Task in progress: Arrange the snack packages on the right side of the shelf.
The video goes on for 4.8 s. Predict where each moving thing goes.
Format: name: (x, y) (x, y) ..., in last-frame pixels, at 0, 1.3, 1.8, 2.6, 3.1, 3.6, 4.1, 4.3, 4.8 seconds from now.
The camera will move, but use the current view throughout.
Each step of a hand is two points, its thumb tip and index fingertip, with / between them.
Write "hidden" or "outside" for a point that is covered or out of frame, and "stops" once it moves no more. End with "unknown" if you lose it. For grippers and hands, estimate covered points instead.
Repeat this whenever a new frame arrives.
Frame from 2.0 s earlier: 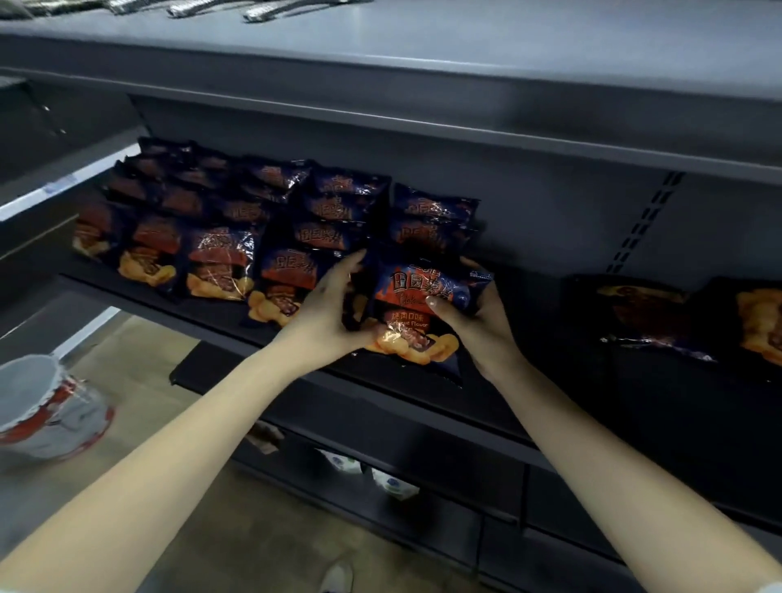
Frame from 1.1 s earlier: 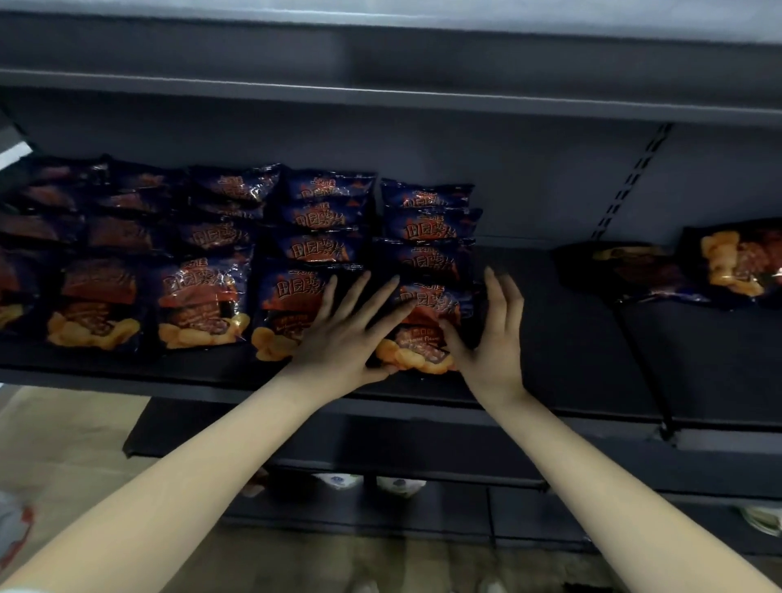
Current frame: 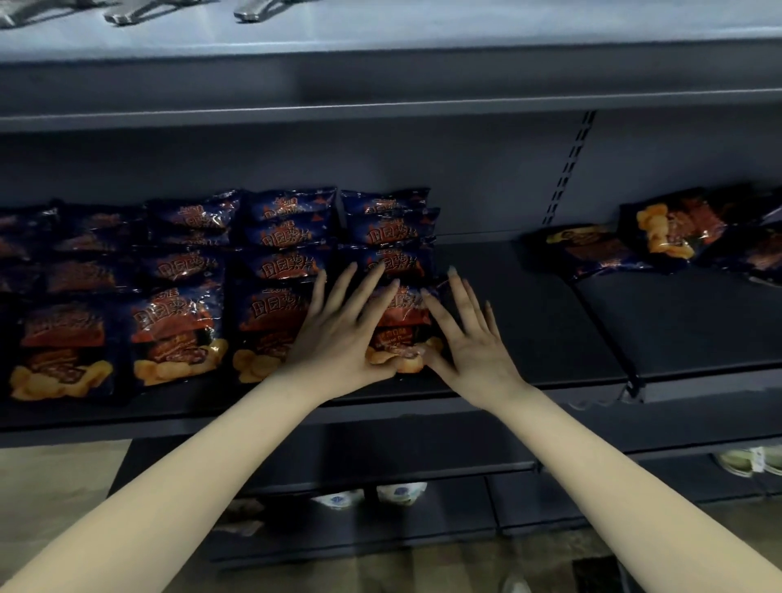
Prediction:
dark blue chip bag: (590, 251) (614, 248) (614, 252) (606, 336) (610, 373) (612, 274) (541, 263) (506, 239) (466, 227)
left hand: (407, 357)/(393, 276) (604, 290)/(612, 234) (585, 271)/(597, 242) unknown
right hand: (418, 346)/(423, 290) (667, 309)/(663, 274) (687, 318)/(675, 285) (606, 329)/(571, 277) (614, 339)/(562, 310) (616, 277)/(596, 260) (537, 281)/(544, 266) (515, 252)/(518, 237) (480, 243)/(492, 217)

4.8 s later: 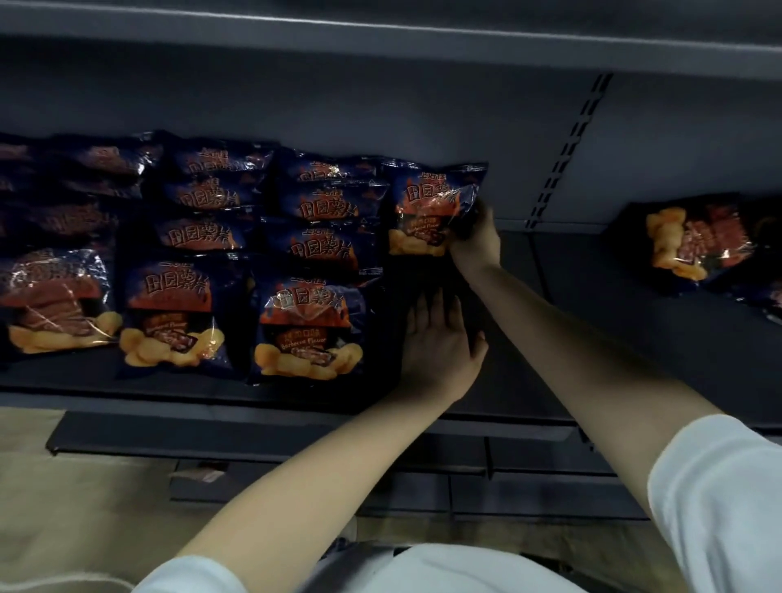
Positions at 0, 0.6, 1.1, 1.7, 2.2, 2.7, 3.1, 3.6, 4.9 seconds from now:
dark blue chip bag: outside outside outside outside outside (528, 321) (422, 320) (443, 276) (461, 264)
left hand: (479, 327)/(449, 288) (506, 315)/(483, 277) (725, 316)/(728, 271) outside outside (502, 257)/(493, 264) (345, 270)/(332, 260) (361, 241)/(378, 242) (449, 296)/(408, 229)
right hand: (449, 230)/(471, 201) (574, 243)/(611, 224) outside outside outside (589, 282)/(556, 288) (477, 283)/(483, 290) (500, 234)/(500, 232) (475, 274)/(476, 263)

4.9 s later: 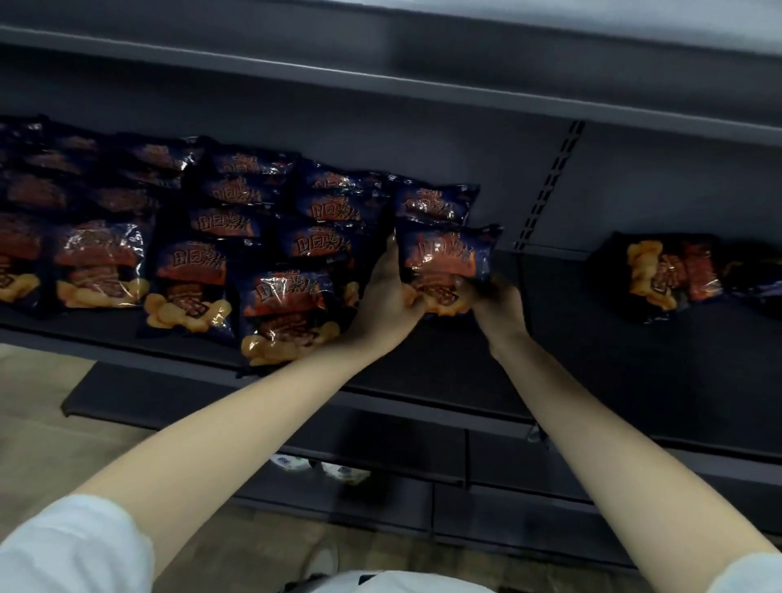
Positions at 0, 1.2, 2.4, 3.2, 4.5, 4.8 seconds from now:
dark blue chip bag: (288, 315) (288, 315) (279, 302) (317, 311) hidden hidden
dark blue chip bag: (445, 269) (428, 254) (427, 261) stops
left hand: (430, 295)/(399, 234) (414, 264)/(390, 218) (250, 278)/(229, 226) (299, 282)/(282, 233) (747, 331)/(750, 307) (750, 321)/(753, 280)
right hand: (457, 280)/(460, 271) (425, 263)/(434, 221) (280, 286)/(285, 241) (308, 289)/(382, 259) outside outside

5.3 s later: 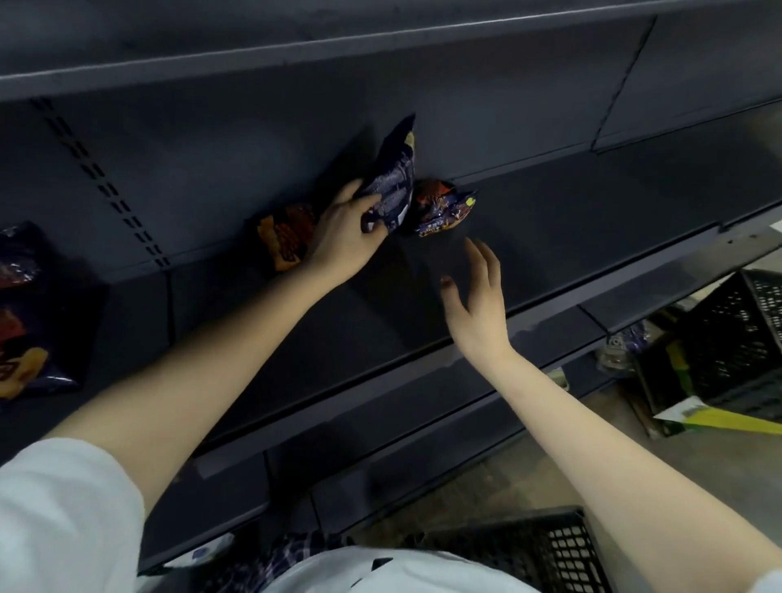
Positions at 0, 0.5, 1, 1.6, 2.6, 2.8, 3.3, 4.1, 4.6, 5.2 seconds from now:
dark blue chip bag: (391, 181) (287, 218) (78, 323) outside outside outside outside outside outside outside
left hand: (380, 217)/(377, 188) (218, 214)/(245, 203) outside outside outside outside outside outside outside (110, 392)/(111, 319)
right hand: (447, 277)/(466, 238) (355, 258)/(364, 224) (167, 263)/(157, 221) outside outside outside (16, 405)/(24, 350) outside/(1, 364) outside/(2, 359) (135, 357)/(159, 305)

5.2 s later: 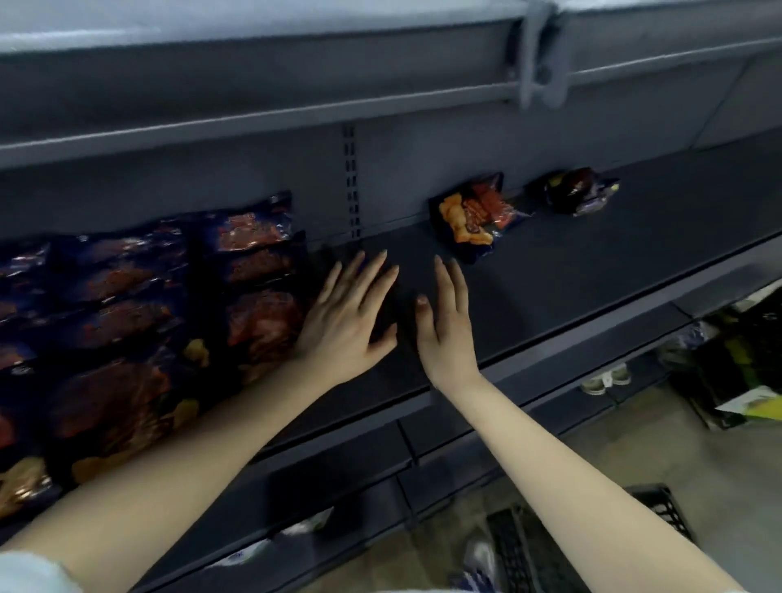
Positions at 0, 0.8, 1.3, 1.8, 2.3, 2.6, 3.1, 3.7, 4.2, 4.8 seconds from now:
dark blue chip bag: (577, 192) (577, 192) (583, 190) (592, 202) (429, 238) (339, 272) (238, 283) (144, 308) (213, 342) (294, 370)
left hand: (393, 325)/(389, 267) (586, 249)/(587, 224) (579, 223)/(575, 211) (590, 183)/(575, 174) (410, 203)/(394, 206) (288, 253)/(272, 242) (187, 308)/(179, 297) (110, 319)/(139, 307) (173, 323)/(158, 308) (277, 369)/(193, 316)
right hand: (420, 295)/(434, 255) (687, 272)/(682, 250) (707, 272)/(698, 253) (620, 232)/(644, 197) (439, 250)/(458, 190) (346, 280)/(365, 206) (251, 289)/(291, 201) (185, 404)/(141, 349) (218, 341)/(232, 307) (299, 366)/(344, 306)

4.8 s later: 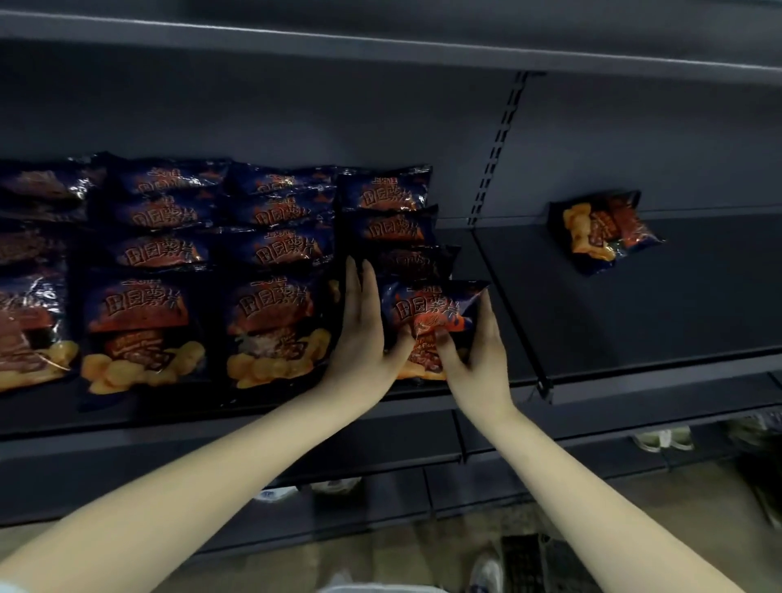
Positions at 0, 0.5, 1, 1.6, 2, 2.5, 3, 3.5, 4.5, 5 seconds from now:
dark blue chip bag: (276, 330) (276, 330) (276, 330) (276, 330) (276, 330) (264, 326) (276, 320) (311, 328) hidden hidden
dark blue chip bag: (428, 328) (418, 307) (409, 305) (413, 308) (417, 316) stops
dark blue chip bag: (604, 227) (604, 227) (604, 227) (604, 227) (604, 227) (604, 227) (604, 227) (604, 227) (604, 231) (600, 259)
left hand: (414, 323)/(363, 255) (391, 302)/(355, 250) (382, 301)/(347, 251) (397, 308)/(348, 252) (330, 284)/(288, 212) (230, 322)/(182, 263) (242, 301)/(197, 226) (504, 216)/(507, 147) (617, 272)/(619, 239) (610, 292)/(620, 265)
right hand: (434, 325)/(478, 282) (418, 308)/(462, 270) (420, 309)/(446, 272) (426, 309)/(463, 265) (364, 275)/(388, 222) (275, 331)/(284, 268) (279, 306)/(296, 248) (548, 234)/(583, 185) (729, 301)/(743, 265) (684, 295)/(690, 262)

